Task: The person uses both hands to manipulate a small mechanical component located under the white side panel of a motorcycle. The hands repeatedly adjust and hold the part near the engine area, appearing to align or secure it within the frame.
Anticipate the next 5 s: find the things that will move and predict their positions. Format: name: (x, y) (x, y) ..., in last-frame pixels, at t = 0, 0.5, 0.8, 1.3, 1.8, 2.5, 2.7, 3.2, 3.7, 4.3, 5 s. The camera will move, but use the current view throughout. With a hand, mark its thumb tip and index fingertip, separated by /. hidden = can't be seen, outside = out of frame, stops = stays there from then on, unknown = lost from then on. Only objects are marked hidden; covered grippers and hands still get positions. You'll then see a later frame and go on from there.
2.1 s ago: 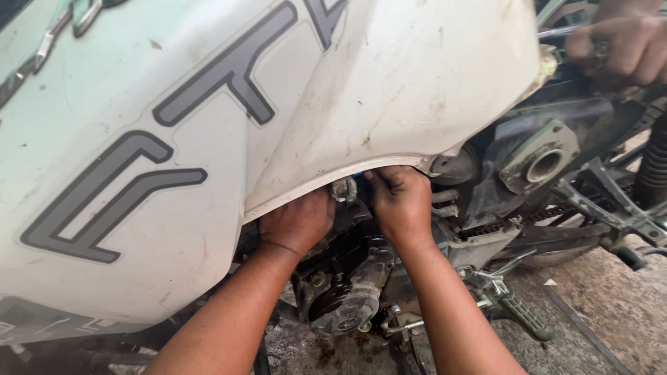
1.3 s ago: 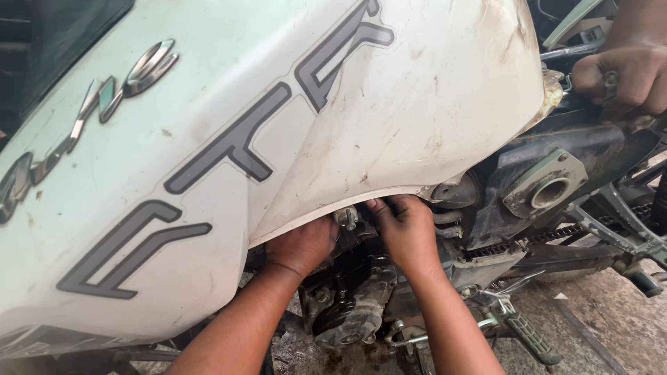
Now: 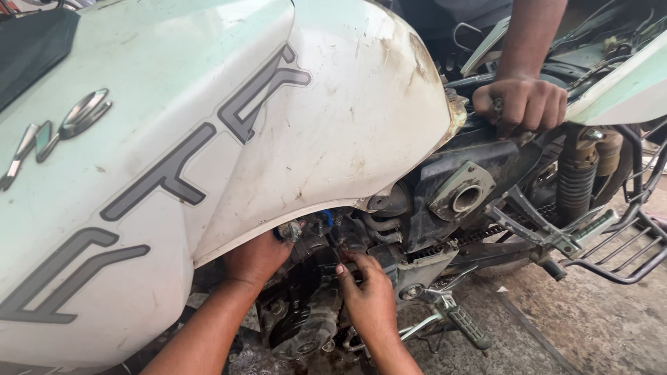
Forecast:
black rubber fuel hose: (333, 248) (305, 243) (304, 241) (324, 241) hidden hidden hidden hidden hidden hidden (334, 320)
left hand: (300, 226)/(276, 210) (293, 237)/(283, 213) (292, 239)/(283, 217) (290, 239)/(283, 217) (291, 242)/(279, 217) (287, 237)/(279, 219) (288, 242)/(279, 219) (287, 236)/(281, 215) (283, 236)/(275, 216) (294, 242)/(276, 215) (229, 125)/(197, 62)
right hand: (338, 265)/(345, 252) (311, 246)/(314, 229) (313, 245)/(317, 231) (326, 243)/(330, 232) (298, 261)/(330, 219) (294, 264)/(336, 215) (297, 259)/(335, 217) (299, 242)/(312, 215) (285, 245)/(323, 209) (297, 250)/(328, 220) (324, 338)/(334, 315)

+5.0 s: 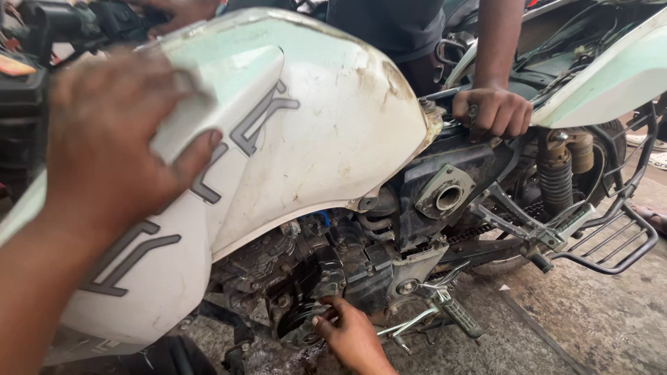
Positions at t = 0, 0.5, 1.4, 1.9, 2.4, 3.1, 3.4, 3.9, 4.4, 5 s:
black rubber fuel hose: (325, 306) (331, 317) (333, 329) (332, 327) (330, 315) (331, 311) (334, 312) (335, 311) (332, 311) (329, 316)
left hand: (220, 138)/(195, 94) (205, 126)/(158, 77) (188, 119)/(143, 87) (187, 112)/(161, 123) (304, 271)/(290, 251) (315, 219)/(307, 227) (314, 218)/(307, 236) (317, 221)/(307, 235) (327, 247)/(292, 233) (320, 263)/(305, 243)
right hand: (315, 321)/(325, 302) (322, 325)/(328, 310) (327, 334)/(333, 322) (326, 331)/(332, 319) (322, 319)/(324, 309) (322, 314)/(324, 308) (326, 315)/(327, 306) (324, 314)/(328, 307) (323, 314)/(327, 309) (319, 320)/(322, 315)

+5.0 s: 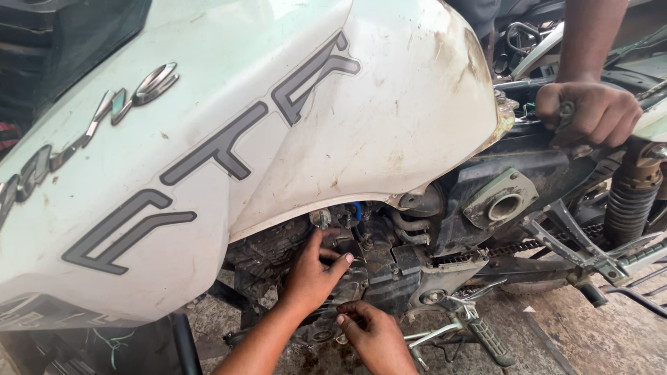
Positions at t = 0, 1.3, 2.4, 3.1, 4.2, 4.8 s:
black rubber fuel hose: (350, 316) (344, 325) (340, 322) (346, 216) stops
left hand: (351, 258)/(335, 233) (310, 216)/(320, 210) (316, 214)/(319, 210) (315, 218)/(324, 204) stops
right hand: (339, 319)/(342, 313) (334, 329)/(336, 323) (330, 324)/(331, 312) (349, 221)/(341, 221) (349, 218)/(337, 223) (346, 218)/(335, 223)

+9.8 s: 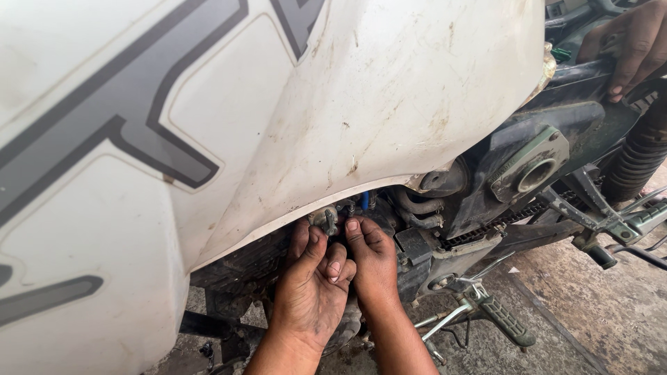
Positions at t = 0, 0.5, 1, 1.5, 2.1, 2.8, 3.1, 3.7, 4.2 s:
left hand: (317, 230)/(319, 210) (319, 234)/(317, 225) (319, 228)/(317, 222) (320, 231)/(320, 217) (314, 229)/(315, 227) (316, 228)/(313, 221) (316, 227)/(314, 217) (315, 226)/(316, 210) (316, 228)/(314, 215)
right hand: (352, 222)/(340, 226) (361, 219)/(345, 228) (360, 214)/(344, 223) (361, 218)/(346, 225) (359, 216)/(346, 223) (343, 218)/(360, 215) (343, 217)/(356, 217) stops

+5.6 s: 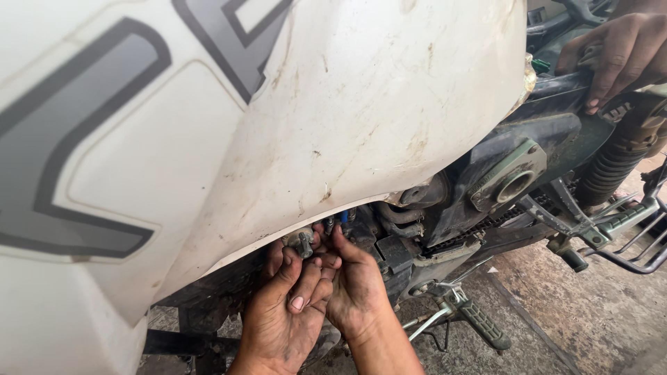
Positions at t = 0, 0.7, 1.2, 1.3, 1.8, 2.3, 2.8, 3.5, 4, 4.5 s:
left hand: (289, 249)/(302, 238) (291, 251)/(304, 241) (288, 253)/(300, 235) (287, 252)/(298, 233) (287, 256)/(293, 227) (284, 258)/(289, 233) (284, 257)/(288, 234) (284, 255)/(288, 230) stops
right hand: (343, 231)/(325, 237) (342, 219)/(323, 231) (337, 228)/(319, 236) (339, 232)/(320, 237) (334, 230)/(316, 236) (333, 224)/(315, 236) (331, 218)/(312, 237) (335, 229)/(311, 237) stops

